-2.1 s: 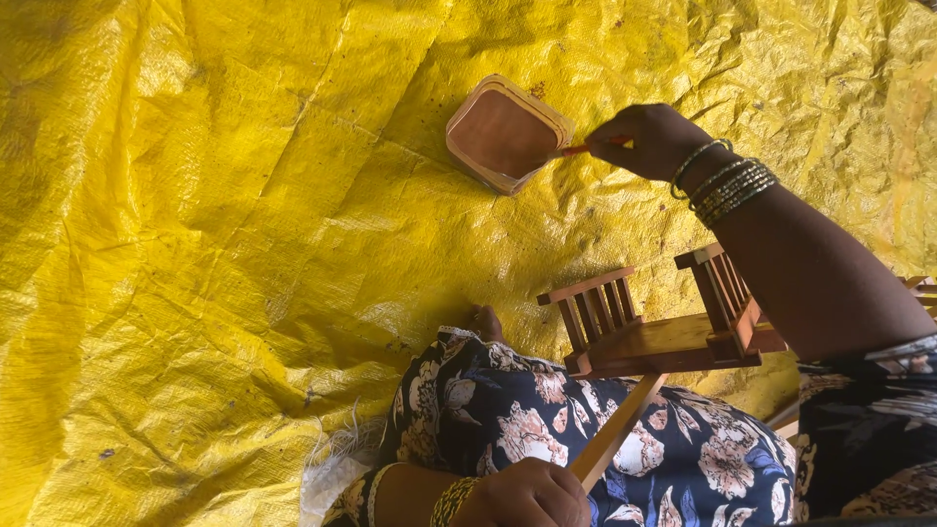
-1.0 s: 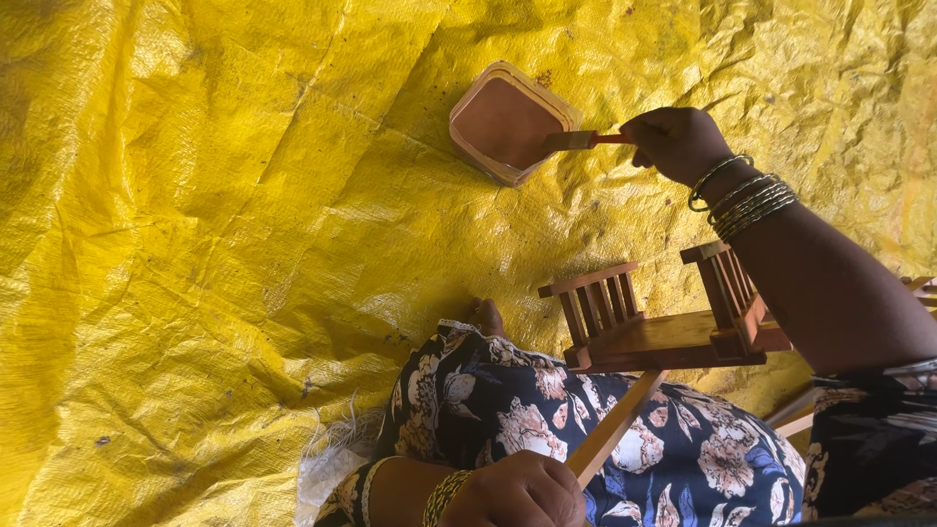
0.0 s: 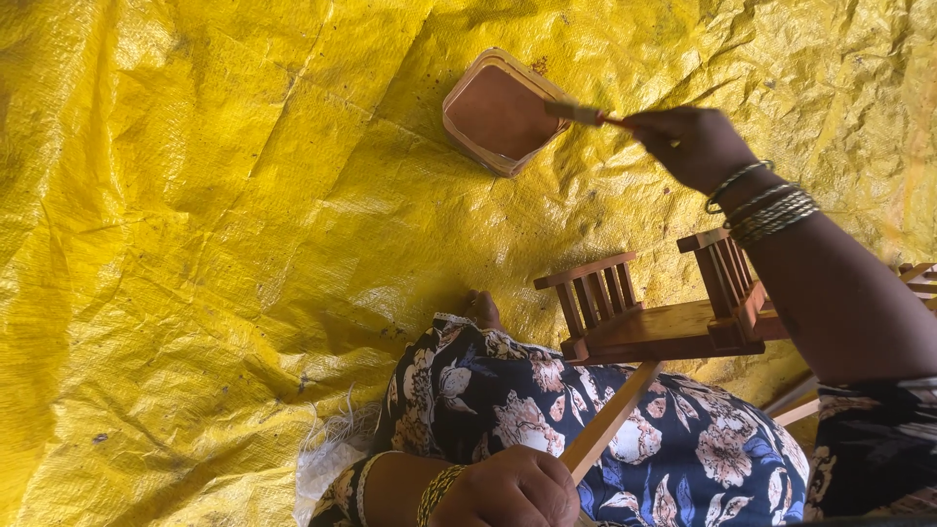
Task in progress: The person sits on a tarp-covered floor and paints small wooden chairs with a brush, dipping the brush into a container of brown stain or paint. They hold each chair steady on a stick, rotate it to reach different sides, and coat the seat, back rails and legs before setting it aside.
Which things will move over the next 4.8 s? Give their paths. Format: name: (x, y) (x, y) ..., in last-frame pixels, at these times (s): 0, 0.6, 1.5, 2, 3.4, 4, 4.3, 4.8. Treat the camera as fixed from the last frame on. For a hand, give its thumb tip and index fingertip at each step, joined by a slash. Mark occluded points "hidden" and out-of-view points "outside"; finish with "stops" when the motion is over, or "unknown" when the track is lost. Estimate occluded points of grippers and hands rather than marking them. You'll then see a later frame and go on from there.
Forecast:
red-handled paintbrush: (602, 119) (612, 105) (847, 373) (798, 379) (614, 326) (660, 300) (707, 295) (693, 318)
stained wooden toy cart with long pole: (659, 328) (666, 338) outside (864, 372) (722, 303) (725, 305) (753, 319) (768, 321)
left hand: outside outside outside (721, 430)/(691, 410) (466, 337)/(500, 259) (473, 352)/(502, 262) (517, 400)/(525, 282) (542, 394)/(541, 295)
right hand: (638, 137)/(627, 120) (666, 127)/(652, 109) (865, 433)/(859, 416) (844, 429)/(834, 420) (690, 285)/(667, 293) (718, 273)/(700, 286) (731, 290)/(728, 289) (708, 331)/(702, 321)

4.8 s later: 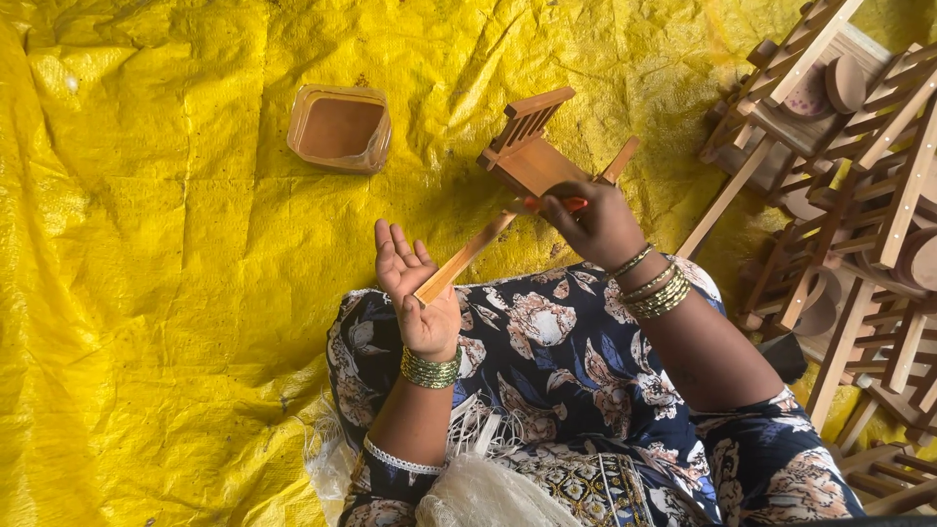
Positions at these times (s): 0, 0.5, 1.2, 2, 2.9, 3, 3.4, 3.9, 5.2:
red-handled paintbrush: (533, 203) (545, 220) (513, 288) (504, 300) (531, 257) (536, 258) (541, 242) (526, 237) (591, 201)
stained wooden toy cart with long pole: (542, 171) (542, 178) (548, 180) (545, 180) (545, 181) (545, 179) (548, 179) (553, 177) (733, 155)
left hand: (407, 302)/(383, 238) (407, 301)/(387, 244) (376, 296)/(371, 233) (368, 307)/(353, 240) (368, 307)/(345, 245) (368, 305)/(345, 243) (367, 307)/(344, 246) (390, 307)/(355, 245) (694, 83)/outside
right hand: (544, 207)/(543, 203) (551, 236)/(547, 226) (545, 335)/(533, 317) (557, 327)/(525, 297) (549, 287)/(541, 274) (554, 290)/(543, 269) (554, 273)/(545, 253) (549, 265)/(537, 244) (588, 238)/(594, 205)

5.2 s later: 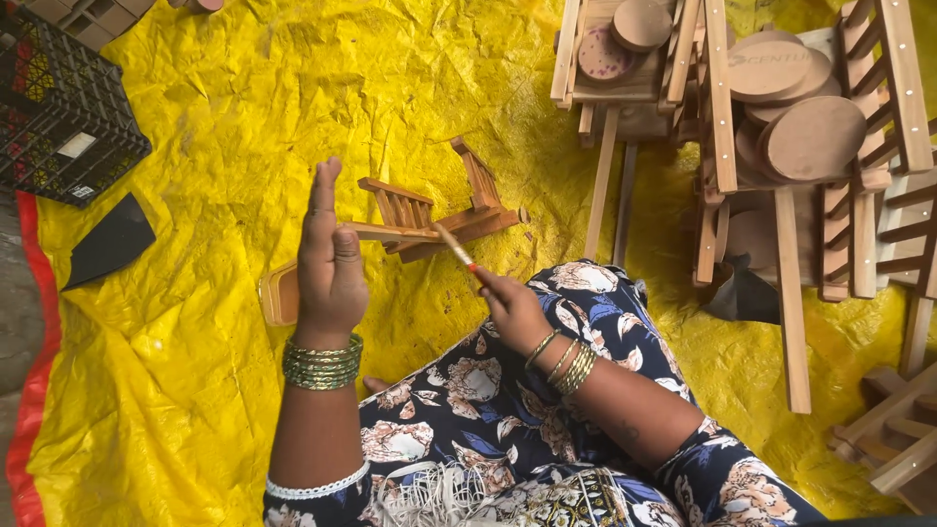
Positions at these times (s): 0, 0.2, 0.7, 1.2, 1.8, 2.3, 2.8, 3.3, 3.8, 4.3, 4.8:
red-handled paintbrush: (467, 262) (433, 274) (436, 274) (422, 261) (457, 263) (476, 262) (476, 240) (384, 228) (418, 191) (436, 208) (455, 225)
stained wooden toy cart with long pole: (447, 224) (451, 226) (430, 236) (413, 246) (416, 241) (421, 235) (409, 248) (395, 260) (418, 263) (436, 265) (444, 265)
left hand: (345, 223)/(320, 166) (343, 224)/(315, 162) (352, 241)/(310, 146) (315, 241)/(325, 139) (365, 208)/(359, 165) (360, 183)/(352, 162) (240, 86)/(232, 113) (288, 138)/(276, 154) (368, 137)/(359, 133) (382, 142)/(375, 135) (411, 143)/(384, 142)
right hand: (482, 291)/(472, 263) (469, 321)/(454, 288) (469, 317)/(455, 288) (460, 316)/(446, 283) (477, 301)/(468, 271) (488, 290)/(482, 265) (496, 275)/(490, 247) (420, 271)/(401, 240) (450, 249)/(435, 214) (468, 265)/(456, 230) (487, 280)/(474, 249)

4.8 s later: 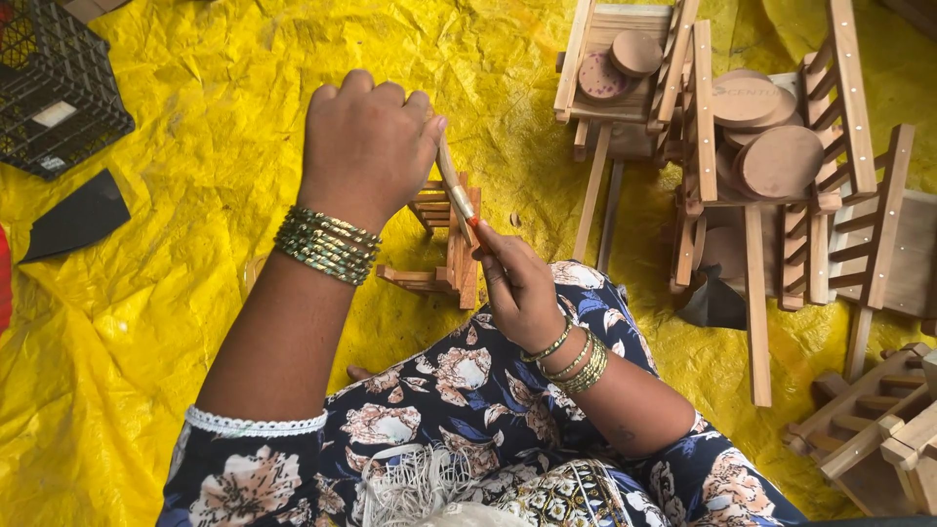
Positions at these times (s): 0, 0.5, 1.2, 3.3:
red-handled paintbrush: (466, 209) (448, 238) (458, 252) (499, 246)
stained wooden toy cart with long pole: (457, 242) (441, 231) (430, 236) hidden
left hand: (440, 124)/(413, 121) (379, 106)/(356, 111) (371, 99)/(345, 112) unknown
right hand: (491, 263)/(482, 233) (471, 287)/(463, 259) (476, 292)/(467, 259) (533, 266)/(518, 248)

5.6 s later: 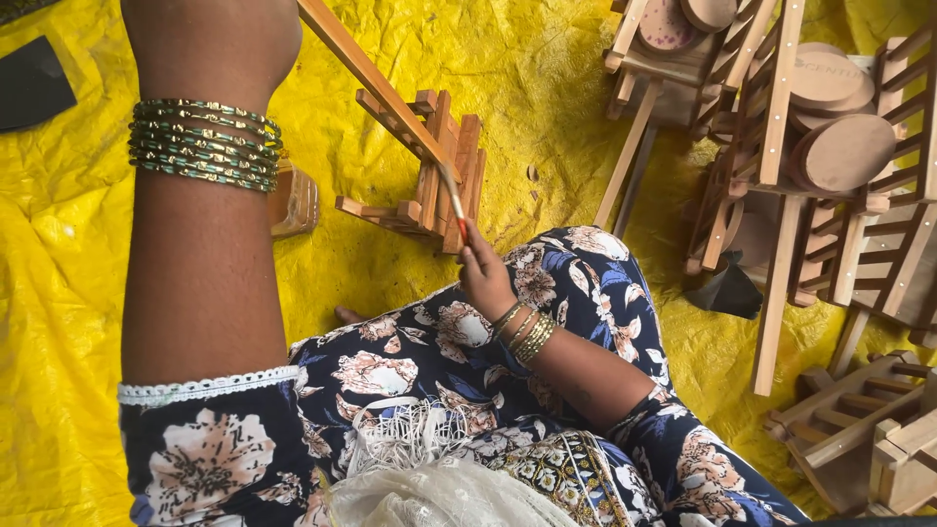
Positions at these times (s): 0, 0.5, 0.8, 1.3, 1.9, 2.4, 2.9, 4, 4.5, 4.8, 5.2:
red-handled paintbrush: (458, 212) (450, 209) (481, 213) (447, 163) (501, 133) (541, 133) (576, 148) (629, 191) (589, 201) (603, 172) (626, 165)
stained wooden toy cart with long pole: hidden hidden hidden (449, 156) (464, 177) (464, 177) (470, 184) (411, 198) (399, 199) stops
right hand: (462, 254)/(464, 222) (470, 252)/(463, 222) (484, 240)/(481, 216) (461, 221)/(455, 173) (525, 205)/(518, 155) (564, 203)/(555, 151) (598, 209)/(588, 160) (641, 235)/(641, 200) (609, 236)/(600, 208) (628, 207)/(612, 179) (652, 207)/(639, 171)

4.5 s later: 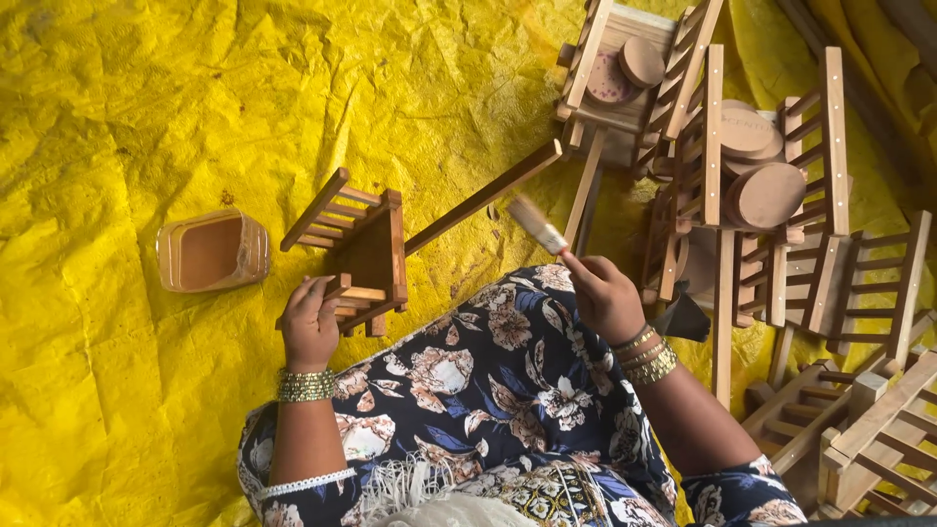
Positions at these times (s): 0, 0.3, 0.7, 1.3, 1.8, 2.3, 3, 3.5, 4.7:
red-handled paintbrush: (555, 243) (567, 216) (591, 211) (603, 221) (615, 219) (622, 231) (477, 272) (537, 217) (455, 248)
stained wooden toy cart with long pole: (378, 255) (377, 257) (377, 261) (380, 265) (380, 267) (384, 277) (358, 277) (348, 274) (335, 262)
left hand: (335, 292)/(331, 274) (330, 295)/(326, 277) (323, 299)/(320, 283) (329, 300)/(325, 285) (333, 300)/(328, 284) (336, 307)/(341, 286) (346, 301)/(347, 280) (350, 293)/(345, 273) (305, 287)/(301, 270)
right hand: (575, 274)/(566, 249) (592, 247)/(577, 223) (617, 249)/(604, 217) (636, 257)/(620, 228) (653, 261)/(634, 230) (656, 270)/(644, 241) (516, 297)/(495, 281) (579, 246)/(560, 235) (493, 283)/(478, 261)

